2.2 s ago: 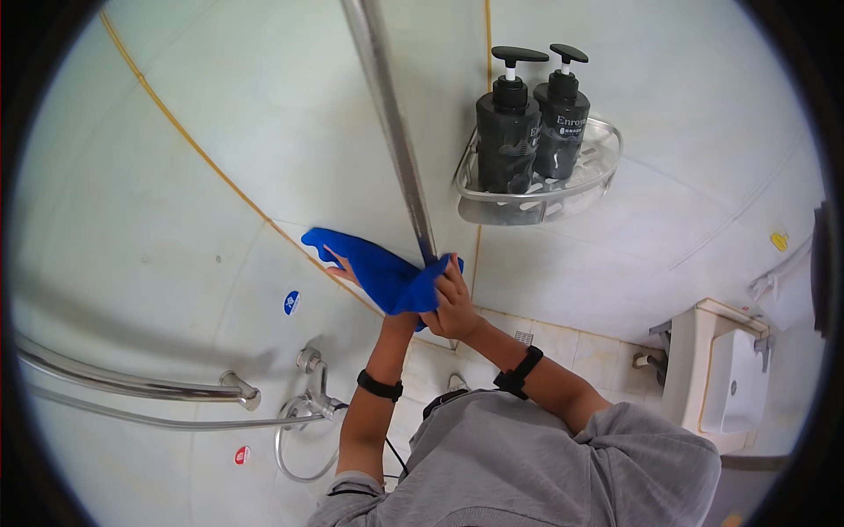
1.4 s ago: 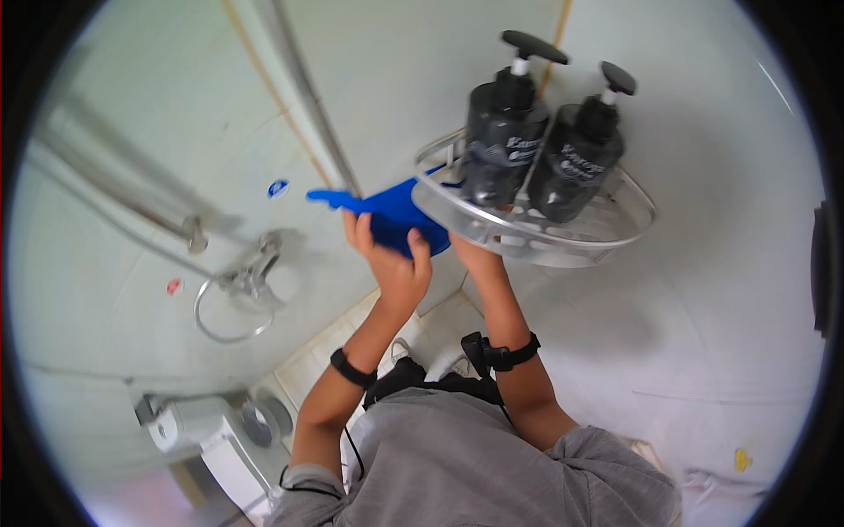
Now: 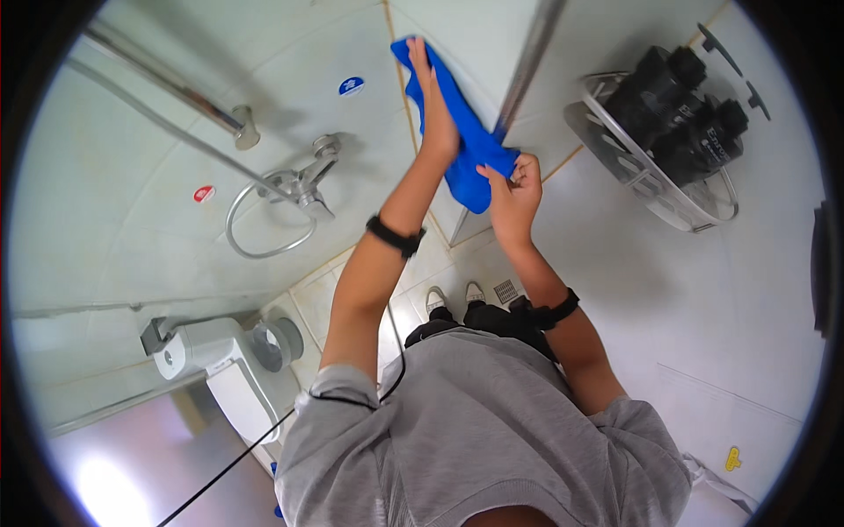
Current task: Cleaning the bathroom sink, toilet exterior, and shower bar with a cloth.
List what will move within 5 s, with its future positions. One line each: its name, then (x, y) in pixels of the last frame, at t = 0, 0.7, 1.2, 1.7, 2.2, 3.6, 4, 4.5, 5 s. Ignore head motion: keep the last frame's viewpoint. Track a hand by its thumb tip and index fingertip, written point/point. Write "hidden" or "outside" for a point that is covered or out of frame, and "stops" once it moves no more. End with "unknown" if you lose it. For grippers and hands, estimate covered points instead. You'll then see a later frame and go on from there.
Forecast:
blue cleaning cloth: (467, 142) (529, 152) (510, 125) (526, 161) (505, 205) (491, 189) (465, 207) (417, 50) (471, 36)
left hand: (439, 71)/(420, 39) (534, 165)/(486, 131) (555, 139)/(562, 122) (537, 169)/(532, 160) (520, 200)/(507, 191) (484, 188)/(472, 162) (444, 190)/(447, 182) (376, 38)/(350, 21) (462, 9)/outside
right hand: (492, 161)/(508, 161) (586, 125)/(597, 113) (587, 123)/(579, 107) (577, 143)/(580, 127) (548, 179)/(545, 161) (506, 189)/(500, 190) (483, 188)/(472, 194) (472, 46)/(454, 47) (532, 35)/(489, 22)

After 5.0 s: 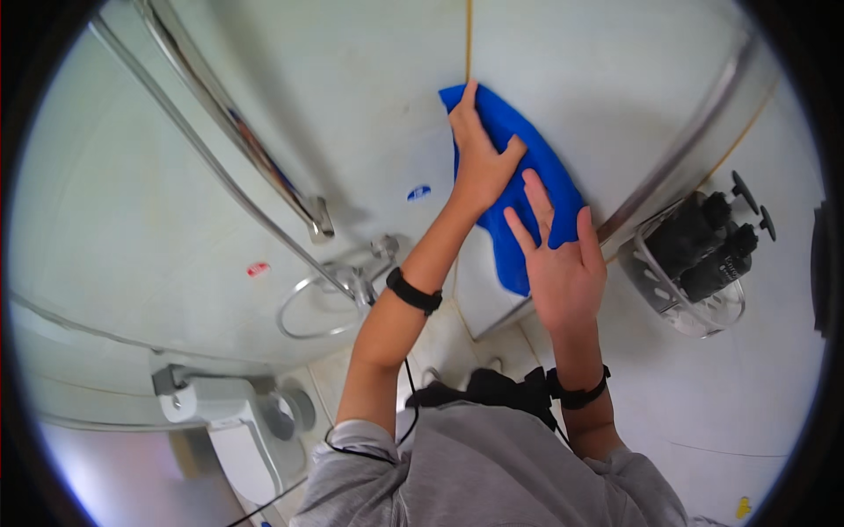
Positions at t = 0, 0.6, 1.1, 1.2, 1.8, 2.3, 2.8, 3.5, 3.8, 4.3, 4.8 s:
blue cleaning cloth: (521, 182) (465, 257) (494, 243) (487, 259) (479, 287) (446, 384) hidden hidden hidden (238, 108) (237, 42)
left hand: (513, 132)/(472, 77) (491, 233)/(477, 200) (506, 241)/(502, 209) (497, 257)/(493, 224) (494, 244)/(484, 235) (407, 388)/(397, 384) unknown
right hand: (591, 199)/(545, 173) (513, 277)/(501, 276) (538, 251)/(525, 250) (527, 267)/(515, 273) (513, 300)/(507, 305) (502, 341)/(498, 356) unknown

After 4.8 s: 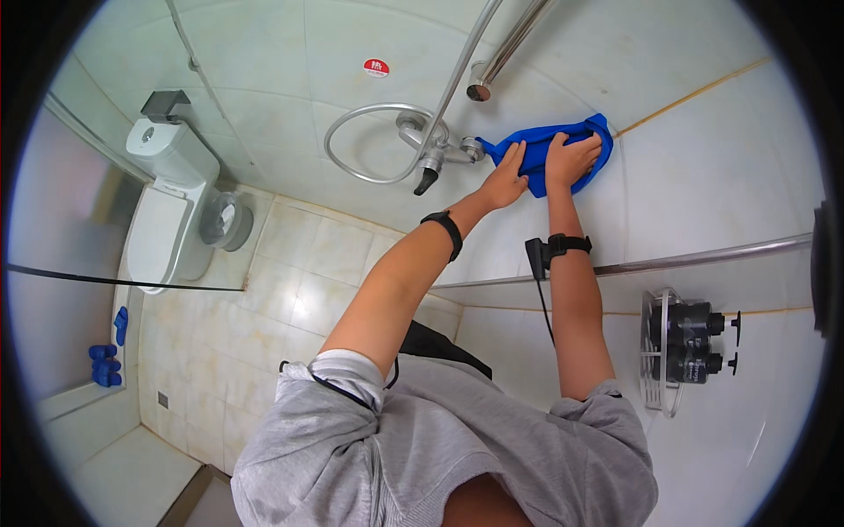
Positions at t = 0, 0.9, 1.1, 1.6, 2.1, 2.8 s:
blue cleaning cloth: (543, 153) (430, 175) (435, 187) (447, 196) (413, 171) (451, 172)
left hand: (530, 180)/(522, 141) (472, 179)/(463, 165) (461, 178)/(442, 158) (461, 179)/(447, 172) (409, 159)/(412, 152) (323, 246)/(337, 253)
right hand: (568, 136)/(596, 135) (491, 172)/(493, 173) (498, 182)/(498, 181) (513, 192)/(507, 196) (484, 172)/(477, 167) (488, 164)/(482, 155)

